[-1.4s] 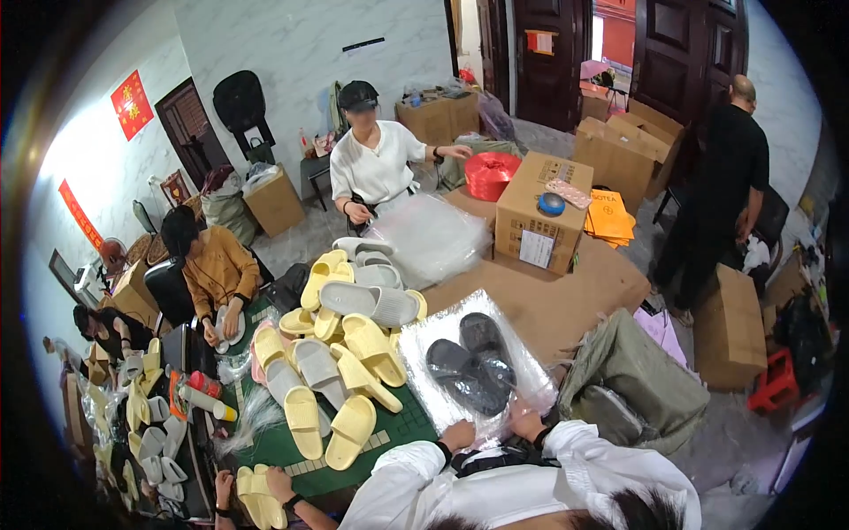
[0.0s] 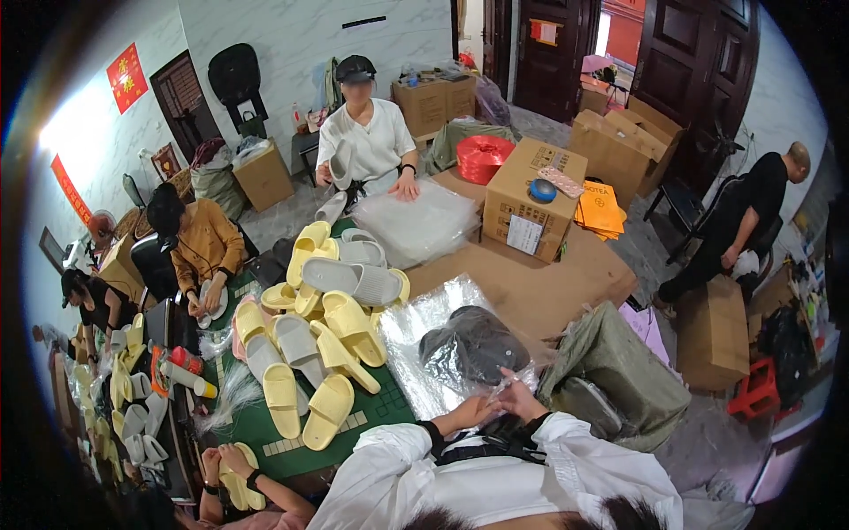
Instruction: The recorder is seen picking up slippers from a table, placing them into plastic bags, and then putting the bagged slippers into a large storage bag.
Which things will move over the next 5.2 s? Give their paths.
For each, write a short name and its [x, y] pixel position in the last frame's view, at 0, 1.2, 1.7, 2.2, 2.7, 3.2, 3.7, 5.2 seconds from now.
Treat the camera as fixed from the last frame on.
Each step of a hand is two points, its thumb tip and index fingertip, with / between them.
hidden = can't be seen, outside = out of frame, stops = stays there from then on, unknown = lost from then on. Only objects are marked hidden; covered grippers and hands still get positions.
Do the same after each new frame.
black slippers in a clear plastic bag: [474, 348] [555, 311] stops
pair of yellow slippers: [349, 342] [349, 342] [349, 342] [349, 342] [346, 340] [458, 317] [485, 349] [468, 338]
left hand: [498, 404]/[498, 405] [455, 424]/[460, 407] [454, 426]/[457, 411] [440, 394]/[430, 380] [346, 344]/[350, 346] [473, 345]/[465, 341] [479, 356]/[477, 350] [460, 389]/[444, 363]
right hand: [507, 368]/[493, 381] [569, 356]/[555, 352] [454, 403]/[451, 395] [469, 416]/[459, 399] [467, 423]/[458, 402] [465, 424]/[463, 405] [466, 423]/[461, 404] [486, 368]/[507, 348]

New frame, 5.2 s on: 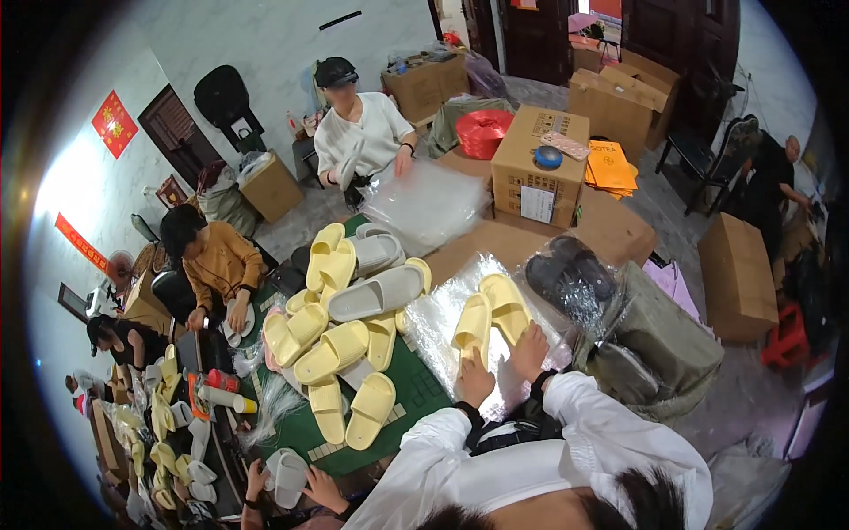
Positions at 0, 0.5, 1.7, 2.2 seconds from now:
pair of yellow slippers: [491, 319] [488, 324] [504, 338] [504, 337]
left hand: [491, 370]/[472, 347] [490, 368]/[470, 348] [504, 386]/[497, 375] [489, 387]/[486, 376]
right hand: [514, 345]/[532, 323] [514, 344]/[527, 334] [506, 353]/[507, 342] [496, 345]/[503, 337]

